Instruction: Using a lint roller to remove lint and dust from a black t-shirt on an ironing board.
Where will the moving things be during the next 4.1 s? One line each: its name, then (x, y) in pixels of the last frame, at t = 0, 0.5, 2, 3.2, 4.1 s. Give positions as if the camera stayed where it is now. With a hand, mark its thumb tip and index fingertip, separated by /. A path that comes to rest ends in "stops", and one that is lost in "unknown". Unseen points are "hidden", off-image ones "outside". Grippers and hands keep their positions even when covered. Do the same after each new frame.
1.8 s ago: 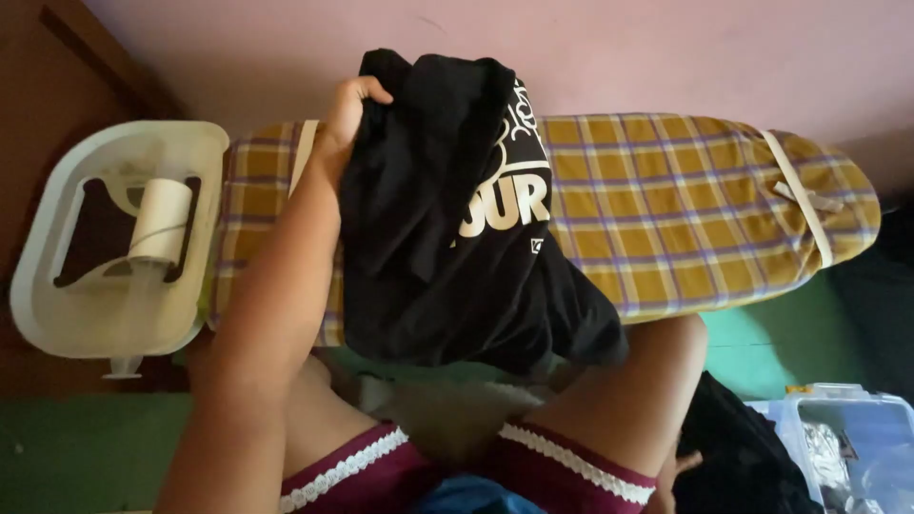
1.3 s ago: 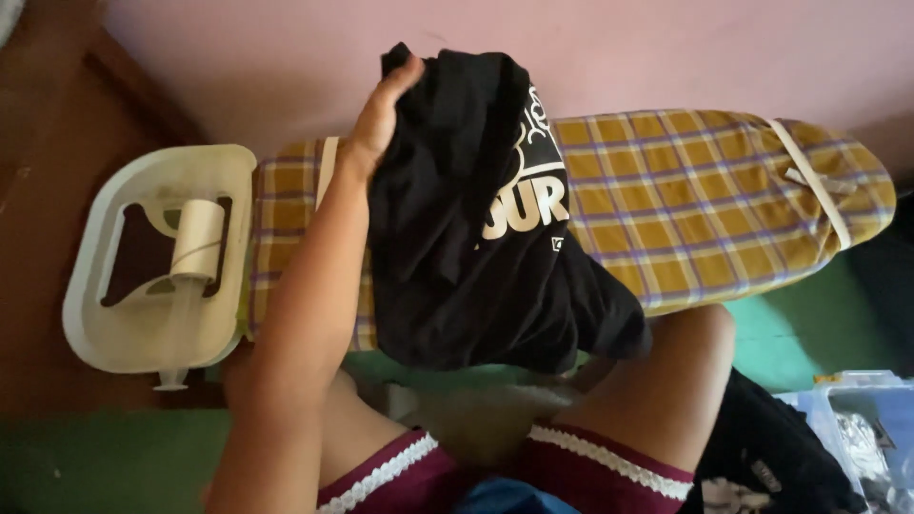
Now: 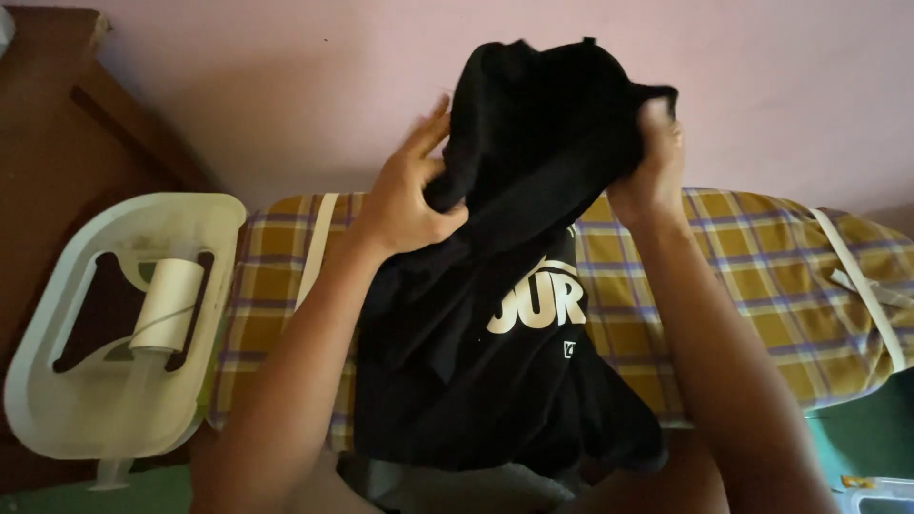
black printed t-shirt: (497, 286) (498, 317) (565, 257) (550, 305) (544, 391)
left hand: (469, 193)/(470, 184) (502, 195)/(457, 93) (343, 90)/(335, 69) (397, 263)/(327, 269) (306, 507)/(291, 502)
right hand: (647, 103)/(611, 96) (581, 176)/(585, 176) (793, 116)/(790, 111) (680, 300)/(730, 323) (799, 468)/(793, 459)

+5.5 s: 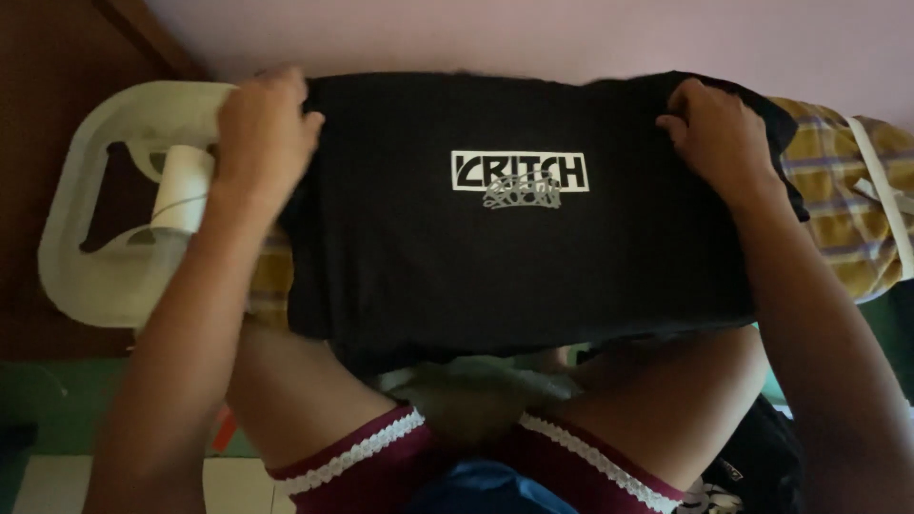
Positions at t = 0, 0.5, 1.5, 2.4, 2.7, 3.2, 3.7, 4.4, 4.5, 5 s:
left hand: (317, 115)/(295, 98) (410, 242)/(387, 162) (488, 257)/(468, 186) (483, 259)/(480, 194) (484, 251)/(469, 187) (488, 252)/(452, 173) (484, 254)/(464, 177) (379, 201)/(340, 150) (406, 171)/(360, 138) (444, 104)/(417, 86)
right hand: (669, 113)/(680, 101) (744, 117)/(764, 97) (512, 241)/(523, 179) (529, 257)/(528, 201) (586, 242)/(583, 191) (503, 244)/(503, 188) (512, 236)/(507, 184) (640, 211)/(666, 161) (605, 194)/(632, 144) (542, 125)/(546, 89)

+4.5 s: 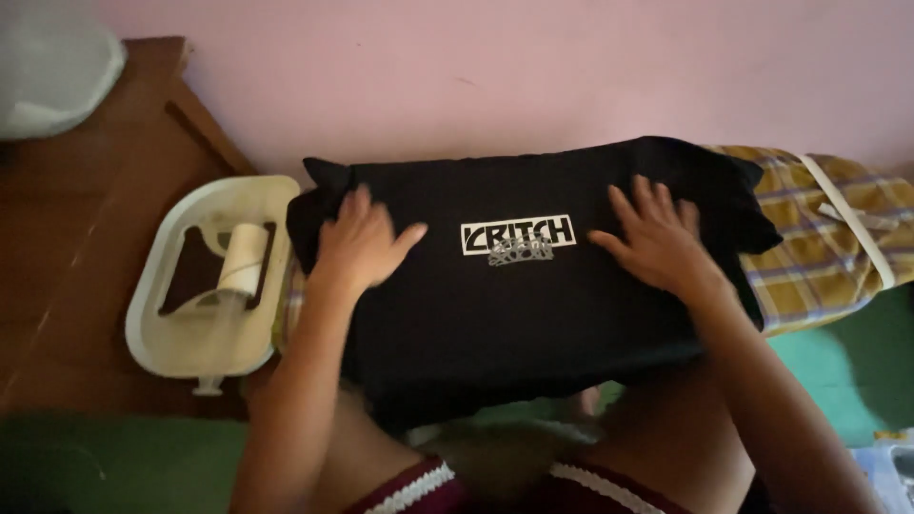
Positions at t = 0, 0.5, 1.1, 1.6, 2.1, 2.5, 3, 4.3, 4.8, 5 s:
left hand: (421, 228)/(383, 207) (448, 174)/(426, 164) (364, 151)/(355, 150) (335, 146)/(342, 143) (354, 166)/(368, 158) (355, 167)/(371, 162) (424, 171)/(425, 147) (453, 197)/(429, 149) (438, 183)/(397, 157) (422, 173)/(382, 167)
right hand: (591, 230)/(609, 188) (531, 181)/(530, 154) (673, 138)/(677, 135) (723, 126)/(712, 113) (700, 156)/(682, 154) (699, 155)/(682, 154) (615, 165)/(592, 143) (529, 189)/(529, 145) (553, 162)/(561, 143) (566, 147)/(579, 154)

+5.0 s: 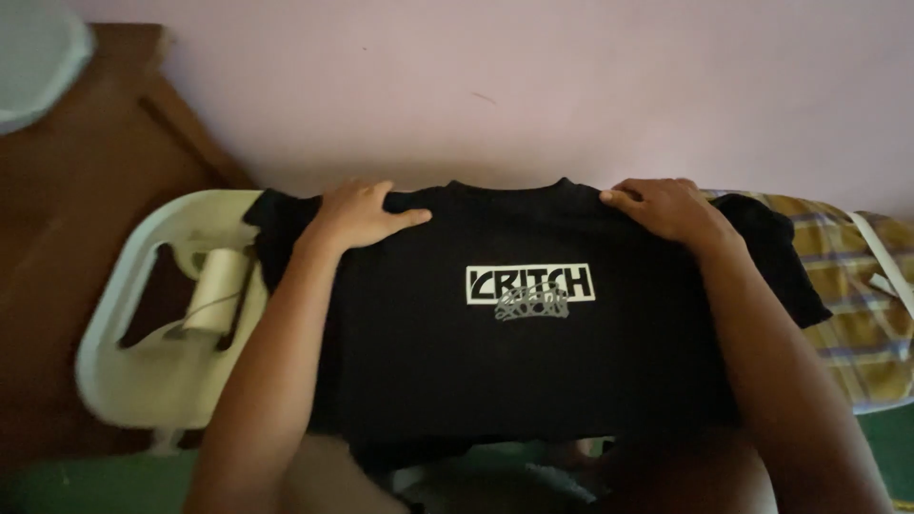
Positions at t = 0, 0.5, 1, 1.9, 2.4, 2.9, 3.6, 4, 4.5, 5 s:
left hand: (436, 211)/(391, 193) (438, 215)/(395, 201) (438, 214)/(392, 204) (435, 216)/(396, 193) (434, 214)/(393, 199) (435, 218)/(396, 191) (433, 221)/(397, 202) (428, 203)/(396, 204) (424, 199)/(395, 204) (411, 168)/(396, 175)
right hand: (599, 192)/(610, 196) (604, 196)/(622, 206) (602, 196)/(622, 204) (608, 198)/(622, 208) (607, 197)/(623, 208) (608, 199)/(626, 206) (610, 199)/(629, 203) (611, 196)/(625, 203) (611, 194)/(623, 202) (642, 157)/(635, 177)

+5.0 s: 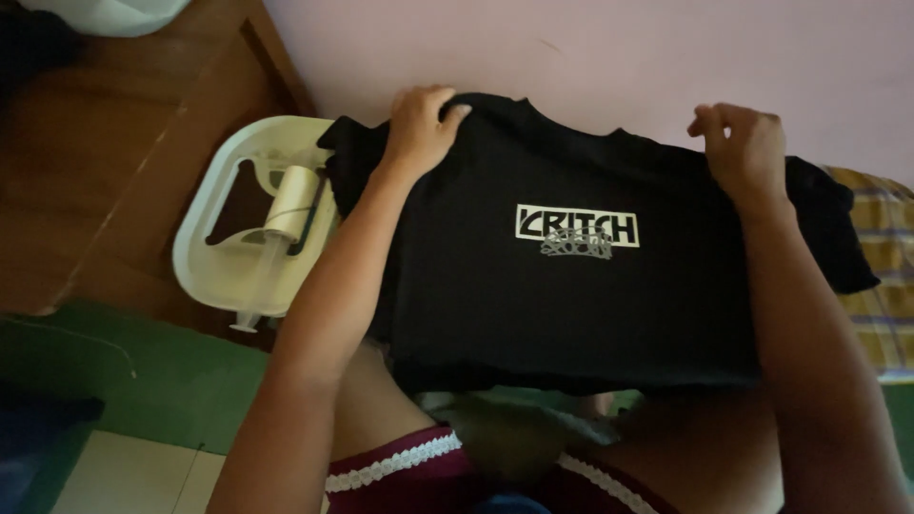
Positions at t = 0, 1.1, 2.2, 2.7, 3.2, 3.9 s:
left hand: (469, 105)/(453, 111) (532, 224)/(525, 118) (560, 251)/(567, 155) (539, 232)/(541, 148) (503, 189)/(493, 124) (469, 127)/(472, 123)
right hand: (698, 111)/(688, 132) (592, 228)/(589, 142) (596, 204)/(605, 130) (615, 234)/(613, 139) (664, 191)/(680, 141) (688, 146)/(706, 135)

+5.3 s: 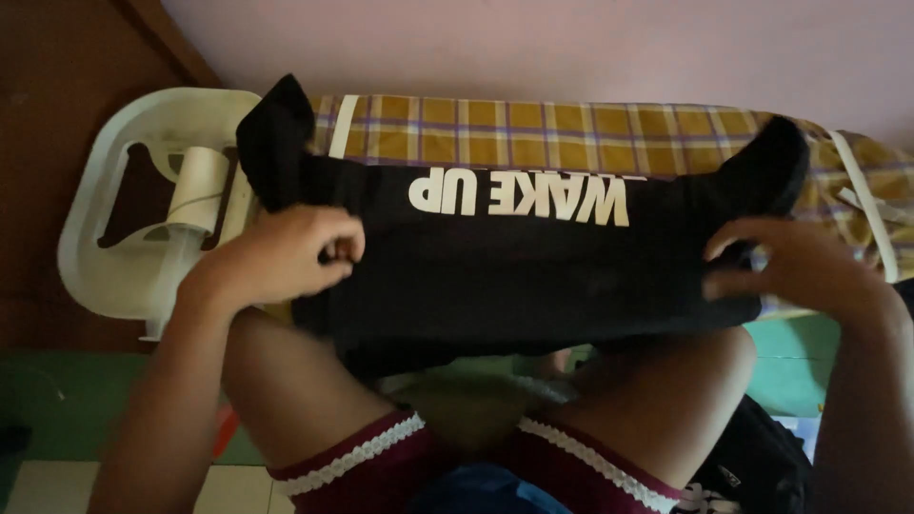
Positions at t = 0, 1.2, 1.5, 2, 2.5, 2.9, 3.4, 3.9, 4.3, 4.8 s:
black printed t-shirt: (521, 257) (520, 266) (528, 257) (539, 233) (555, 221) (532, 268) (462, 280) (428, 292) (429, 301) (539, 363)
left hand: (348, 264)/(355, 263) (418, 206)/(401, 169) (398, 160)/(388, 163) (374, 91)/(358, 113) (398, 55)/(378, 62) (440, 248)/(436, 213) (488, 264)/(475, 230) (459, 372)/(441, 307) (345, 384)/(311, 275) (256, 346)/(233, 333)
right hand: (713, 282)/(715, 252) (651, 199)/(671, 167) (710, 166)/(718, 151) (775, 104)/(782, 98) (790, 116)/(803, 110) (649, 273)/(647, 225) (532, 369)/(515, 340) (399, 204)/(357, 209) (557, 154)/(528, 100) unknown

